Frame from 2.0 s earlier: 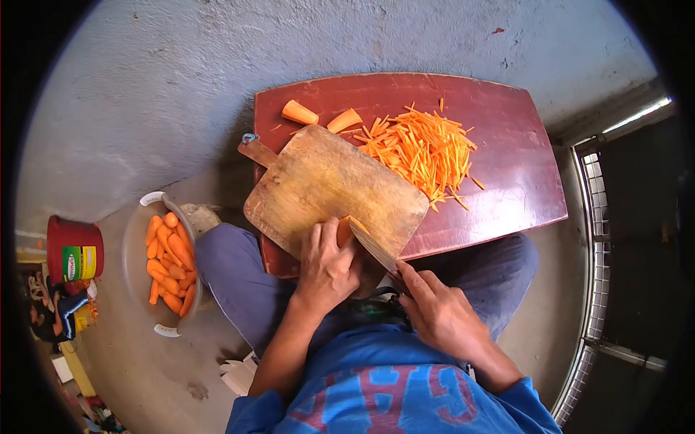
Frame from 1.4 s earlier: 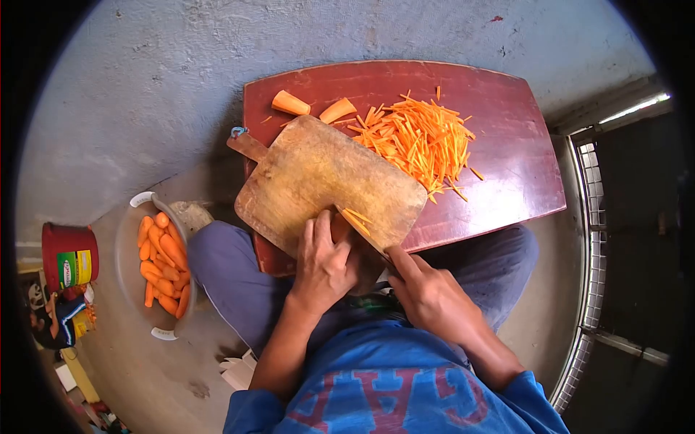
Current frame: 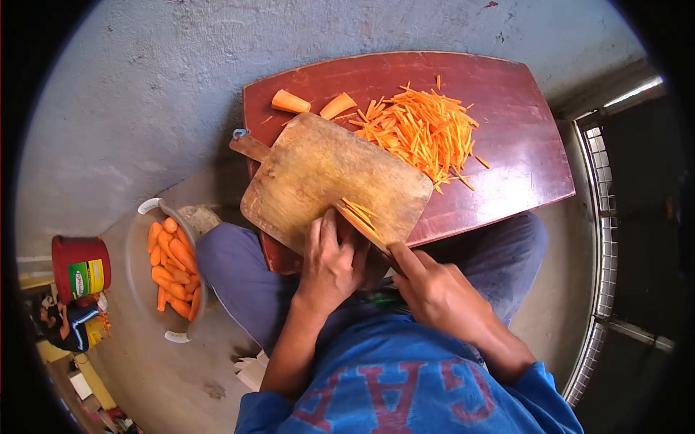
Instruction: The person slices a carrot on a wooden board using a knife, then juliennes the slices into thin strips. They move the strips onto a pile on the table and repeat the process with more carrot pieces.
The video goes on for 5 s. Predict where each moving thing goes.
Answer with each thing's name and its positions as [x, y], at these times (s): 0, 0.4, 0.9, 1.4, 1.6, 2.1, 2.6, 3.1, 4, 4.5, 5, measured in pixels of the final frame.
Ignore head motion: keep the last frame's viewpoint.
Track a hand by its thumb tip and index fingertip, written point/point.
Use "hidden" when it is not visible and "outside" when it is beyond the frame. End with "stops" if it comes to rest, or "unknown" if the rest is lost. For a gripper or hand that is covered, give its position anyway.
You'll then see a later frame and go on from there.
kitchen knife: [371, 239] [375, 241] [361, 230] [369, 243] [357, 233] [364, 245] [352, 237] [360, 251] [348, 246] stops
left hand: [363, 247]/[357, 221] [358, 246]/[356, 222] [360, 247]/[358, 224] [358, 246]/[357, 225] [354, 248]/[355, 232] [352, 251]/[353, 236] [343, 258]/[349, 243] [345, 259]/[344, 250] [341, 260]/[342, 254] [343, 263]/[341, 261] [339, 255]/[348, 242]
right hand: [396, 282]/[395, 253] [397, 285]/[399, 257] [384, 272]/[382, 246] [394, 287]/[395, 257] [382, 274]/[380, 243] [391, 288]/[385, 256] [381, 281]/[374, 248] [391, 299]/[385, 264] [376, 289]/[373, 258] [380, 286]/[372, 251] [371, 281]/[368, 257]

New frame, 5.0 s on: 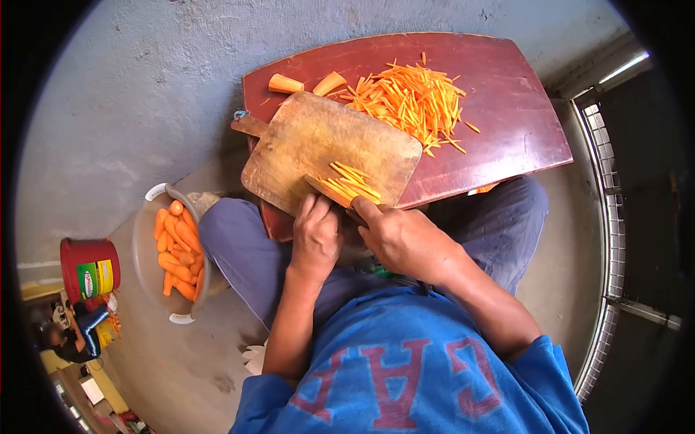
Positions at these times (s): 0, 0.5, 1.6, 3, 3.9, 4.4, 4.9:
kitchen knife: [341, 201] [348, 201] [345, 202] [443, 94] [439, 96] [426, 99] [416, 99]
small bunch of carrot strips: [350, 186] [348, 184] [349, 183] [438, 76] hidden hidden hidden
left hand: [334, 216]/[342, 201] [337, 215]/[343, 198] [331, 215]/[336, 203] [426, 86]/[421, 55] [304, 68]/[300, 55] [290, 77]/[281, 78] [289, 97]/[275, 78]
right hand: [364, 234]/[360, 211] [373, 232]/[366, 207] [376, 233]/[368, 203] [458, 127]/[452, 99] [457, 133]/[453, 106] [447, 135]/[444, 109] [443, 134]/[439, 108]

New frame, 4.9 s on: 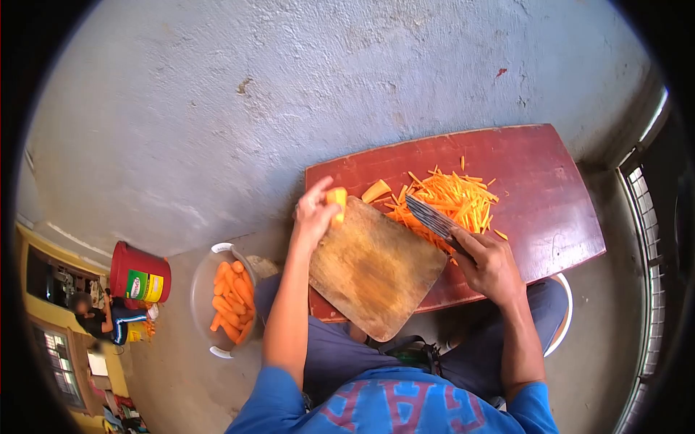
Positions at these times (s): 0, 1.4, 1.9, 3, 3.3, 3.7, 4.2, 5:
kitchen knife: [437, 222] [408, 299] [406, 295] [398, 277] [400, 282] [397, 282] [386, 273] [395, 282]
thick carrot piece: [337, 204] [383, 276] [384, 274] [383, 273] stops
left hand: [338, 205]/[329, 182] [379, 287]/[381, 274] [380, 288]/[383, 273] [381, 285]/[381, 272] [381, 286]/[381, 272] [377, 285]/[381, 271] [380, 284]/[382, 272] [374, 288]/[381, 273]
right hand: [458, 254]/[455, 231] [425, 351]/[430, 308] [426, 345]/[428, 302] [417, 320]/[419, 293] [421, 328]/[422, 294] [418, 327]/[417, 292] [402, 305]/[402, 285] [413, 324]/[415, 294]

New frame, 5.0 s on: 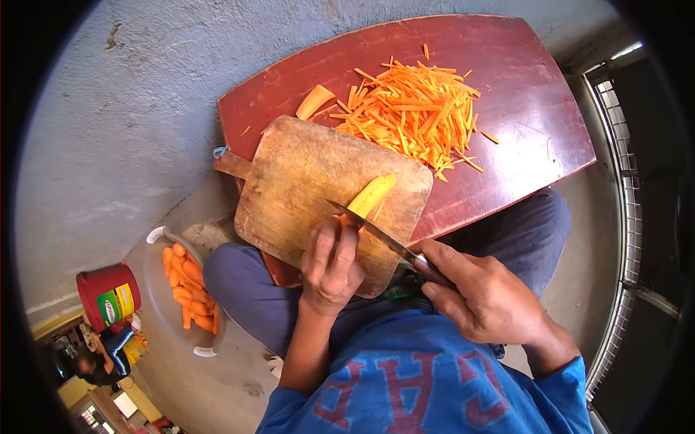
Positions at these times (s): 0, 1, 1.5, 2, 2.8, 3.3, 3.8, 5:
kitchen knife: [382, 237] [377, 235] [375, 224] [362, 234] [381, 245] [369, 238] [355, 222] [363, 234]
right hand: [425, 295]/[417, 249] [424, 294]/[412, 246] [411, 274]/[406, 240] [399, 282]/[394, 246] [428, 299]/[421, 262] [404, 282]/[404, 254] [395, 260]/[382, 228] [407, 280]/[397, 248]

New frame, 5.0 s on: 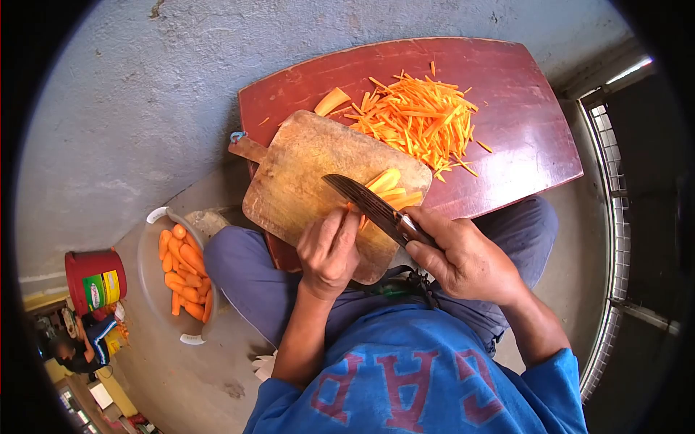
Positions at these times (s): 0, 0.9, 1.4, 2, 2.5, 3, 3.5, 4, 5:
kitchen knife: [375, 208] [390, 168] [432, 228] [372, 177] [371, 220] [347, 225] [356, 235] [358, 235] [353, 226]
thick carrot piece: [353, 210] [350, 212] [343, 207] [330, 207] [334, 214] [332, 232] [317, 216] [327, 213] [330, 213]
bunch of flat carrot slices: [390, 190] [390, 190] [390, 190] [351, 153] stops
left hand: [349, 220]/[354, 207] [362, 220]/[348, 192] [358, 213]/[338, 186] [343, 212]/[320, 188] [339, 217]/[326, 202] [341, 238]/[328, 218] [325, 224]/[302, 202] [333, 221]/[313, 199] [332, 221]/[311, 199]
right hand: [412, 251]/[404, 224] [426, 211]/[415, 180] [480, 239]/[459, 220] [414, 202]/[394, 175] [408, 260]/[399, 229] [378, 262]/[369, 230] [391, 277]/[381, 237] [401, 286]/[384, 244] [391, 275]/[378, 236]

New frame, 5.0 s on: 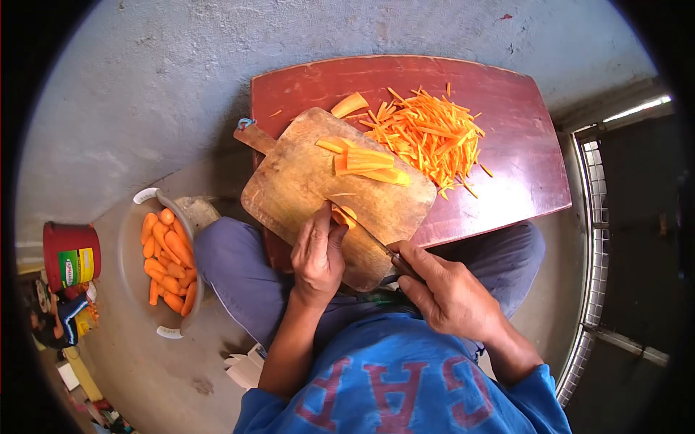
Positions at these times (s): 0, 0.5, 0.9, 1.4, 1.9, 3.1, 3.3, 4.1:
kitchen knife: [369, 233] [369, 242] [355, 231] [366, 233] [366, 242] [362, 242] [363, 239] [394, 236]
left hand: [341, 225]/[326, 200] [340, 226]/[329, 211] [341, 226]/[327, 209] [337, 225]/[327, 207] [338, 226]/[330, 215] [340, 226]/[333, 215] [342, 226]/[330, 215] [343, 233]/[339, 213]
right hand: [403, 284]/[394, 245] [402, 294]/[395, 251] [385, 269]/[379, 237] [401, 279]/[392, 244] [403, 295]/[396, 255] [393, 287]/[388, 250] [387, 277]/[381, 246] [416, 274]/[411, 245]

